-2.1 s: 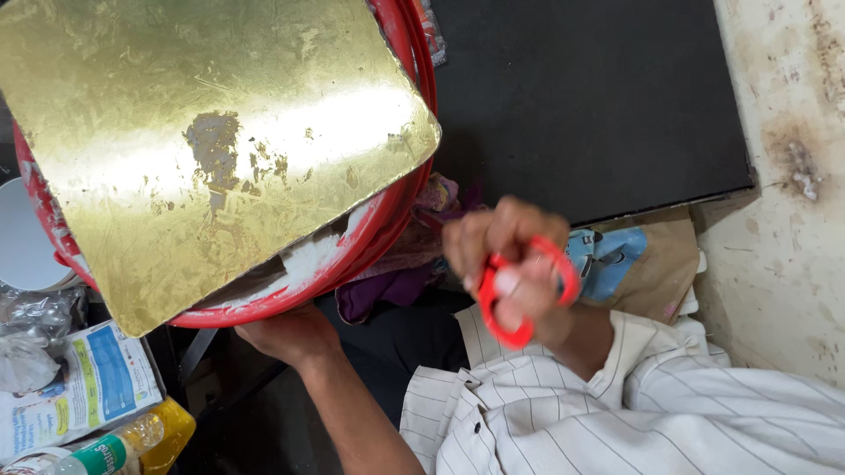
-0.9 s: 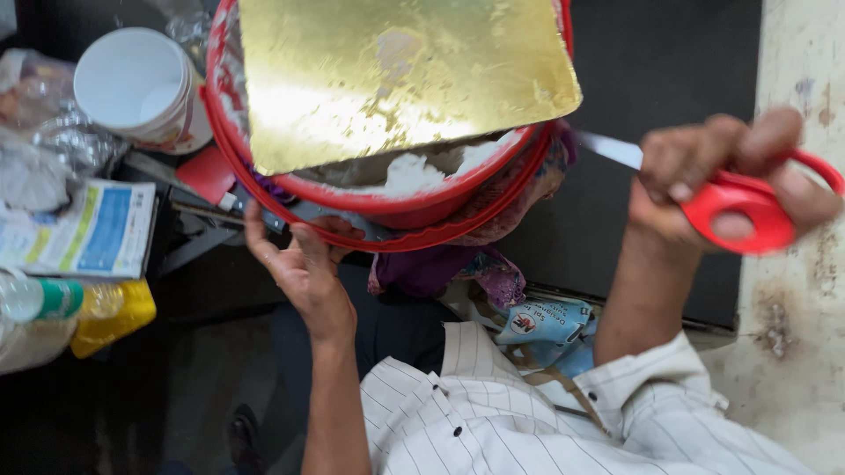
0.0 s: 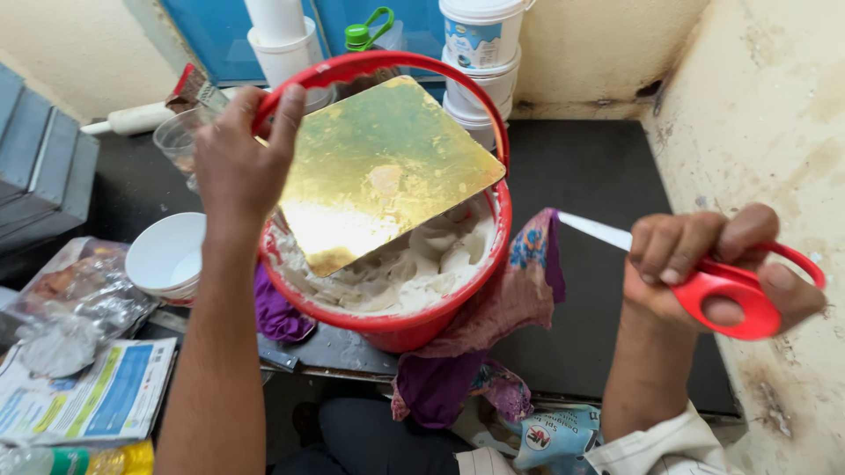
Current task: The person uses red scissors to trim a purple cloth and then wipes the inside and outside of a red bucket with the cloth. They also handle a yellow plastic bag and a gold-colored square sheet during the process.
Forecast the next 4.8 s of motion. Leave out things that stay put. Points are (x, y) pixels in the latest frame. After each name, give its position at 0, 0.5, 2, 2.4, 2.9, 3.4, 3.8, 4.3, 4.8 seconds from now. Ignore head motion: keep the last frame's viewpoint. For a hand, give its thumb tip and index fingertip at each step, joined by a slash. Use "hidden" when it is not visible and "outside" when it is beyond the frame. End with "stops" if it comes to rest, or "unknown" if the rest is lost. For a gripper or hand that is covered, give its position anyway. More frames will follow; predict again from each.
red-handled scissors: (697, 280) (585, 198) (555, 201) (511, 217) (550, 179) (607, 160) (655, 190) (615, 199) (590, 225)
purple and pink patterned cloth: (488, 317) (475, 302) (480, 268) (468, 286) (480, 268) (481, 276) (494, 270) stops
red bucket: (387, 231) (379, 228) (381, 223) (378, 223) (374, 221) stops
left hand: (298, 93)/(282, 121) (281, 77)/(265, 118) (277, 80)/(267, 116) (285, 77)/(262, 124) (296, 94)/(259, 94) (484, 152)/(457, 80) (500, 153)/(501, 145) (498, 151)/(502, 147) (506, 146)/(505, 141)
right hand: (742, 313)/(724, 257) (604, 190)/(598, 181) (548, 208)/(562, 197) (500, 236)/(523, 217) (547, 182)/(556, 168) (640, 141)/(623, 135) (710, 170)/(674, 167) (710, 191)/(659, 186) (631, 231)/(615, 220)

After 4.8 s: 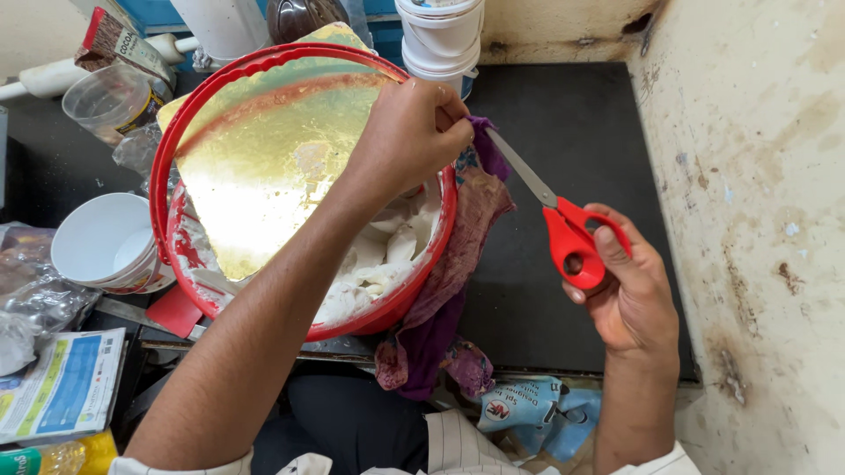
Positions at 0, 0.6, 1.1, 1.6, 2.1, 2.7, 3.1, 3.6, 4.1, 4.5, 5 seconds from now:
red-handled scissors: (561, 218) (593, 261) (619, 240) (588, 235) (595, 264) (585, 289) (592, 290) (562, 285) (548, 295) (545, 266) (473, 304)
purple and pink patterned cloth: (456, 270) (464, 293) (461, 292) (473, 300) (496, 291) (489, 293) (495, 293) (491, 301) (434, 347) (442, 322) (434, 316)
left hand: (458, 127)/(459, 119) (494, 156)/(480, 152) (492, 157)/(477, 154) (509, 192)/(503, 187) (484, 167)/(480, 170) (501, 174)/(494, 173) (490, 173)/(485, 175) (512, 204)/(508, 195) (507, 240)/(499, 224) (496, 210)/(479, 165) (427, 186)/(423, 139)
right hand: (608, 227)/(590, 210) (623, 274)/(637, 273) (651, 289)/(677, 248) (684, 273)/(591, 234) (672, 285)/(626, 267) (629, 315)/(611, 293) (638, 334)/(614, 304) (578, 313)/(582, 288) (581, 296)/(555, 274) (577, 281)/(557, 266) (528, 354)/(515, 274)

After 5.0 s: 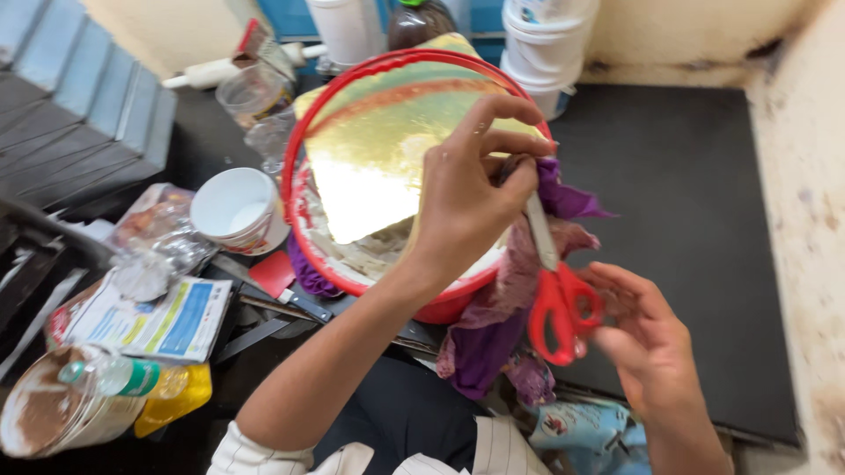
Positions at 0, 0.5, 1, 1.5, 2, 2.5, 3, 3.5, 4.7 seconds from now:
red-handled scissors: (554, 277) (617, 278) (640, 277) (629, 251) (588, 207) (596, 185) (584, 131) (551, 113) (594, 127)
purple and pink patterned cloth: (515, 284) (569, 277) (563, 275) (551, 264) (530, 265) (528, 271) (534, 226) (506, 212) (539, 208)
red bucket: (409, 198) (409, 198) (408, 208) (413, 200) (414, 190) (413, 196) (405, 216) (384, 224) (421, 209)
gold square sheet: (407, 145) (407, 145) (407, 145) (407, 145) (407, 145) (407, 145) (407, 145) (407, 145) (433, 138)
left hand: (528, 161)/(533, 118) (632, 212)/(626, 95) (398, 57)/(349, 19) (346, 12)/(313, 54) (400, 12)/(348, 71) (389, 30)/(350, 75) (377, 24)/(347, 92) outside/(348, 93) (323, 88)/(319, 90)
right hand: (603, 333)/(596, 263) (592, 320)/(621, 257) (621, 298)/(640, 249) (617, 271)/(624, 229) (581, 224)/(582, 188) (589, 209)/(580, 171) (576, 159)/(577, 113) (546, 144)/(543, 84) (576, 133)/(560, 122)

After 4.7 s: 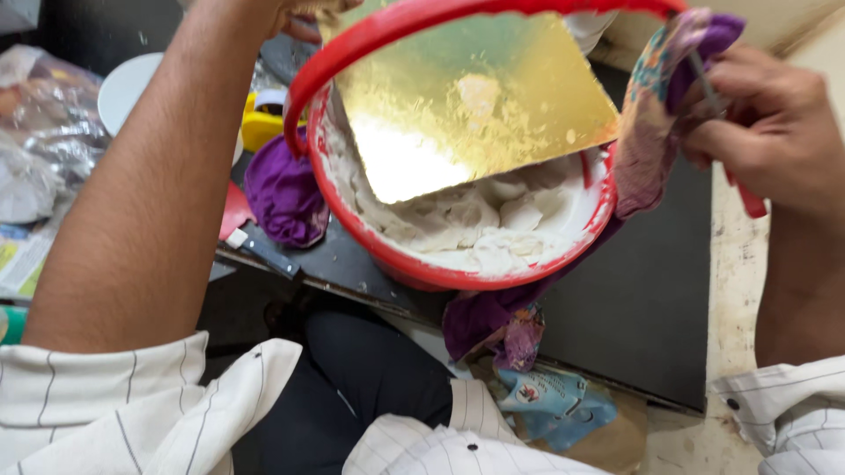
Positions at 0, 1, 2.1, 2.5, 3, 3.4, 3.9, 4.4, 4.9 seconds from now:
red-handled scissors: (723, 132) (709, 102) (700, 109) (584, 139) (654, 111) (677, 120) (674, 116) (687, 114) (688, 138)
purple and pink patterned cloth: (627, 205) (637, 160) (582, 258) (541, 297) (568, 229) (583, 212) (586, 209) (591, 232) (592, 200)
red bucket: (462, 178) (466, 171) (452, 222) (421, 239) (427, 244) (444, 243) (456, 241) (458, 252) (459, 233)
gold square sheet: (469, 95) (474, 177) (464, 177) stops
left hand: (355, 0)/(343, 1) (374, 78)/(342, 25) outside/(416, 51) outside/(416, 69) outside/(418, 79) outside/(415, 83) (484, 12)/(434, 78) (479, 10)/(424, 86) (464, 21)/(406, 97)
right hand: (695, 134)/(684, 118) (683, 119)/(668, 101) (637, 76)/(631, 88) (528, 102)/(529, 115) (634, 103)/(622, 96) (655, 101)/(650, 130) (665, 106)/(659, 129) (650, 93)/(636, 136) (672, 110)/(671, 142)

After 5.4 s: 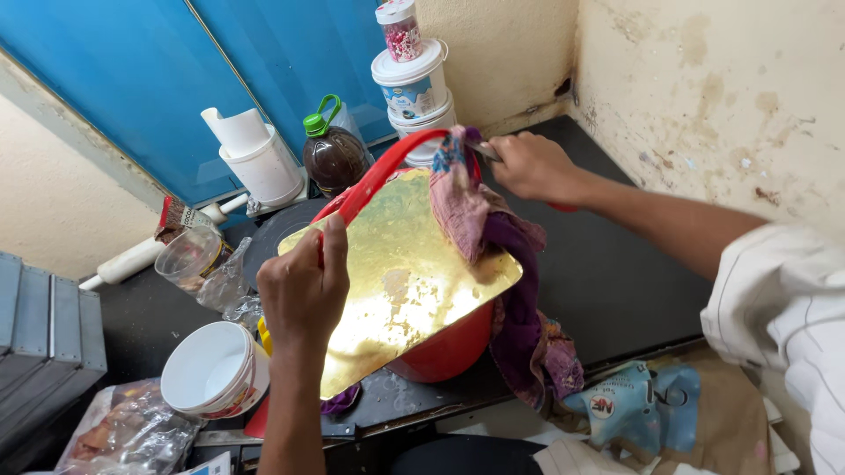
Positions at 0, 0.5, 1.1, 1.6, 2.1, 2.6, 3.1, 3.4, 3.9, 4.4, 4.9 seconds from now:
red-handled scissors: (499, 158) (489, 172) (518, 181) (547, 233) (516, 228) (547, 187) (555, 217) (559, 231) (537, 244) (545, 228) (520, 227)
purple and pink patterned cloth: (502, 251) (498, 245) (498, 220) (496, 233) (492, 244) (481, 245) (498, 233) (492, 240) (496, 238) (502, 241) (476, 245)
red bucket: (416, 303) (419, 275) (413, 250) (419, 265) (414, 265) (417, 270) (411, 276) (400, 284) (415, 284) (422, 286) (400, 313)
left hand: (338, 217)/(333, 261) (423, 165)/(405, 161) (434, 146)/(424, 145) (459, 158)/(452, 143) (434, 167)/(427, 128) (425, 157)/(418, 139) (414, 147)/(413, 153) (410, 149)/(409, 154) (415, 143)/(412, 146) (412, 141)/(409, 150) (287, 183)/(327, 231)
right hand: (489, 163)/(491, 160) (479, 179)/(490, 171) (486, 182)/(480, 160) (488, 183)/(472, 181) (475, 184)/(467, 168) (455, 180)/(454, 159) (483, 162)/(484, 157) (484, 161)/(480, 161) (476, 161)/(471, 158) (471, 155)/(464, 154) (429, 144)/(419, 136)

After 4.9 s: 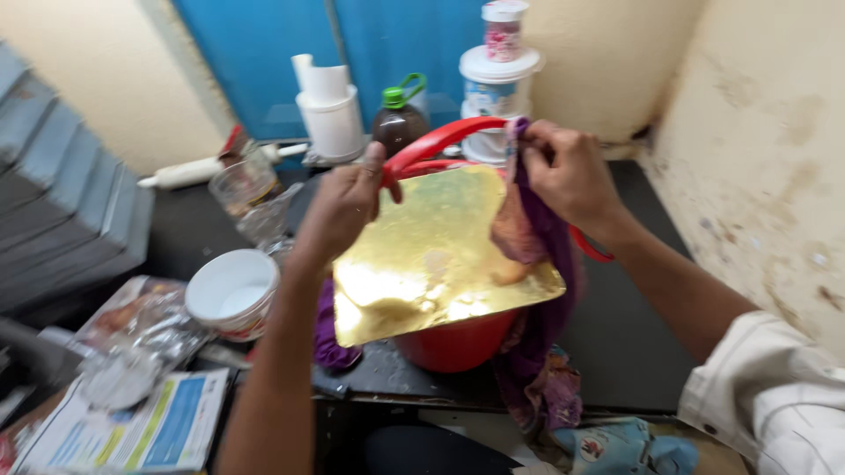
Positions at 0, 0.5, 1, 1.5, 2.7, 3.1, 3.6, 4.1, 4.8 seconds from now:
red-handled scissors: (589, 245) (552, 270) (511, 300) (478, 287) (441, 227) (426, 210) (379, 120) (388, 153) (380, 139)
purple and pink patterned cloth: (539, 251) (494, 266) (464, 271) (479, 276) (476, 257) (488, 256) (464, 246) (476, 245) (481, 250)
red bucket: (449, 290) (420, 317) (424, 303) (411, 308) (426, 304) (431, 306) (424, 294) (421, 299) (424, 301)
left hand: (389, 138)/(404, 195) (384, 148)/(407, 198) (342, 181)/(385, 208) (342, 182)/(375, 215) (274, 184)/(368, 194) (265, 192)/(363, 186) (249, 202)/(343, 176) (242, 213)/(342, 182) (260, 212)/(350, 189)
right hand: (527, 143)/(519, 132) (470, 160)/(466, 155) (435, 167)/(434, 162) (382, 240)/(372, 227) (369, 250)/(356, 249) (376, 245)/(365, 244) (349, 212)/(352, 216) (358, 244)/(346, 243) (367, 242)/(344, 240)

